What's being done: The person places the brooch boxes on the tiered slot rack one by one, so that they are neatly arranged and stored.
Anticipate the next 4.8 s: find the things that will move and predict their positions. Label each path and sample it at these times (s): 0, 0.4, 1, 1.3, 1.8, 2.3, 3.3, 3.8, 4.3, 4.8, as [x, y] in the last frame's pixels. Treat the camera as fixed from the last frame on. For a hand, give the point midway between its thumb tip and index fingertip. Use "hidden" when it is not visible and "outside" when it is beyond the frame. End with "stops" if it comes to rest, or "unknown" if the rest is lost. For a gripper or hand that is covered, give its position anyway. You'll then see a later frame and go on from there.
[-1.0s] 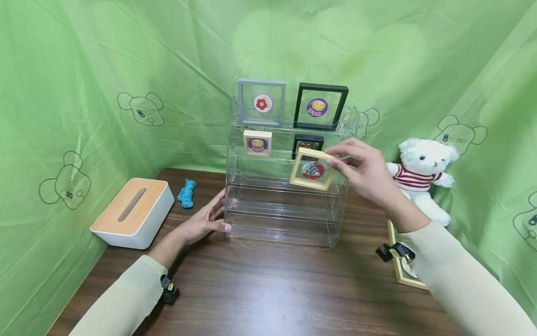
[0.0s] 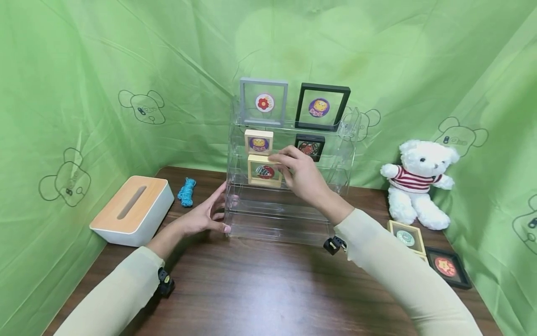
right hand: [271, 163] [272, 164] [273, 164] [273, 164] [273, 164] [273, 164] [273, 164] [282, 159] [353, 169] [402, 203]

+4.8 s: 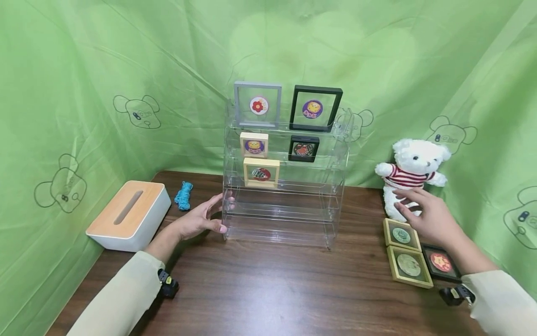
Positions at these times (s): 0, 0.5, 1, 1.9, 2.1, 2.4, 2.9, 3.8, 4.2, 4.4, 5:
yellow box with pale green brooch: [402, 235] [402, 235] [401, 235] [402, 231] [402, 224] [394, 209] [369, 188] [306, 170] [305, 171] [303, 177] [304, 176]
right hand: [397, 200] [408, 225] [409, 228] [414, 222] [415, 215] [411, 201] [385, 177] [318, 161] [314, 162] [314, 165] [330, 166]

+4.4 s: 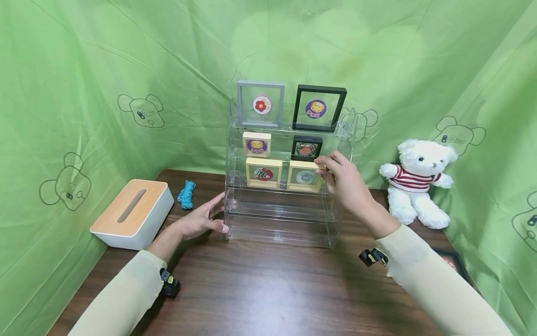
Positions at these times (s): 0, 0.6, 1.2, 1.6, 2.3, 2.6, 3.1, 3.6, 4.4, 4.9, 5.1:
black box with red and gold brooch: [449, 262] [449, 262] [449, 262] [449, 262] [445, 267] [443, 267] [438, 258] [427, 240] [367, 203] [314, 195] [294, 192]
right hand: [317, 166] [333, 167] [395, 201] [425, 229] [447, 253] [446, 254] [446, 246] [441, 231] [380, 196] [323, 186] [301, 185]

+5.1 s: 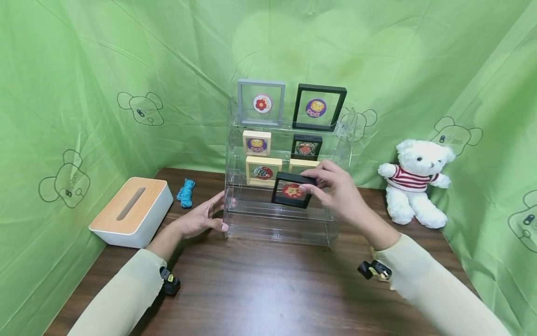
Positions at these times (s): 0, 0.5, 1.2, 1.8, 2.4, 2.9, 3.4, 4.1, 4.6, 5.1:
black box with red and gold brooch: [294, 190] [267, 196] [262, 199] stops
yellow box with cream brooch: [402, 263] [402, 263] [402, 263] [402, 263] [402, 263] [402, 263] [397, 263] [392, 259] [392, 243] [387, 223]
right hand: [301, 184] [270, 189] [268, 192] [302, 200] [367, 216] [392, 241] [397, 253] [398, 250] [396, 230] [387, 212]

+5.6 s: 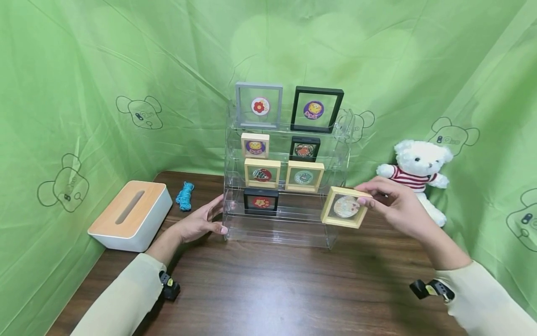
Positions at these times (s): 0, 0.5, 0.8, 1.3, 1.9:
yellow box with cream brooch: [346, 207] [317, 196] [310, 195] [303, 201] [303, 204]
right hand: [359, 199] [330, 189] [319, 189] [311, 197] [310, 198]

